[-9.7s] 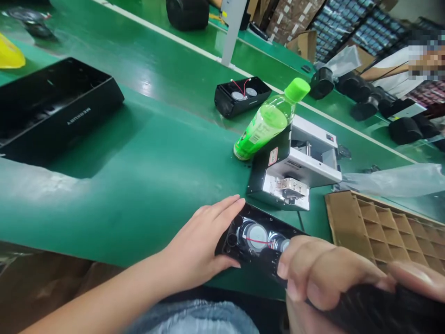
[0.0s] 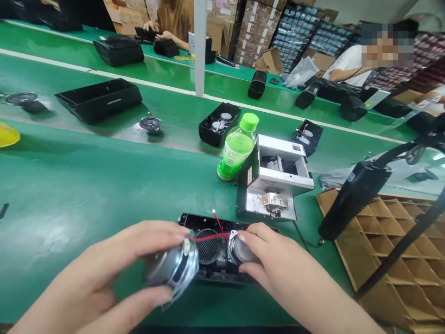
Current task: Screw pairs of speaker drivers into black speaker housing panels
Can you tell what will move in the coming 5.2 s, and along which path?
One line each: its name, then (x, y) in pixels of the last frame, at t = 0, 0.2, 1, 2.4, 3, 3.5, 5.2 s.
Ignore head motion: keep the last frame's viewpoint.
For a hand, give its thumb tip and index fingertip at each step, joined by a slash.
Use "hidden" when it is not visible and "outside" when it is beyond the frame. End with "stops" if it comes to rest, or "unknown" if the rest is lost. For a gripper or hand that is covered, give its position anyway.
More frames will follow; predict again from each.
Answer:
black electric screwdriver: (353, 198) (353, 198) (353, 198) (353, 198) (395, 210) hidden (333, 175)
black speaker housing panel: (216, 249) (216, 249) (216, 249) (216, 249) (216, 249) (231, 257) (217, 260)
round silver speaker driver: (172, 267) (182, 261) (212, 243) (214, 244) (210, 245) (209, 249) hidden

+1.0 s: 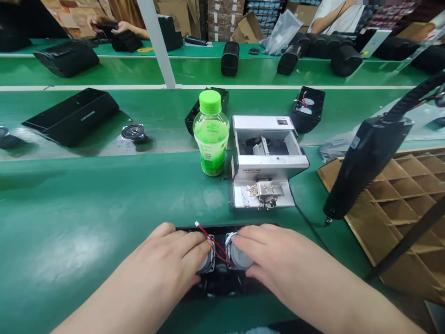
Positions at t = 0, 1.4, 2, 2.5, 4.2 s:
black electric screwdriver: (363, 162) (363, 162) (419, 186) hidden hidden
black speaker housing panel: (221, 262) (221, 262) (221, 262) (231, 260) (218, 264)
left hand: (203, 249)/(214, 248) (199, 258)/(209, 254) (197, 258)/(206, 255) (199, 277)/(217, 235) (238, 265)/(246, 251)

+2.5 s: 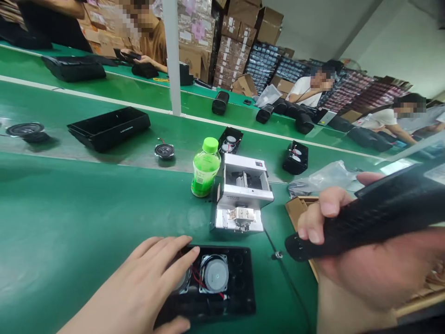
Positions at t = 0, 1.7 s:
black electric screwdriver: (375, 212) (244, 205)
black speaker housing panel: (205, 281) (191, 287)
left hand: (171, 298)/(198, 252) (211, 287)/(220, 272)
right hand: outside/(348, 174) (329, 227)/(268, 201)

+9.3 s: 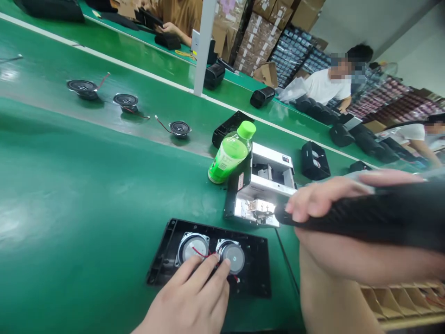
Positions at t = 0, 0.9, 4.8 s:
black speaker housing panel: (210, 259) (227, 263) (221, 262)
round silver speaker driver: (194, 250) (207, 255) (208, 254)
left hand: (226, 290)/(228, 284) (213, 283)/(215, 261) (200, 256)/(212, 255)

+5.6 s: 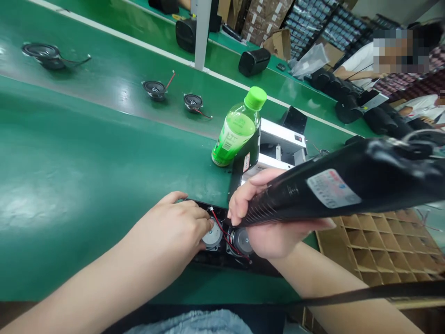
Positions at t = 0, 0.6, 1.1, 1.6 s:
black electric screwdriver: (334, 186) (311, 198) (276, 201) hidden
left hand: (202, 233)/(213, 233) (202, 243)/(208, 239) (200, 232)/(209, 236) (201, 235)/(207, 238)
right hand: (364, 216)/(253, 182) (315, 229)/(246, 187) (290, 244)/(231, 186) unknown

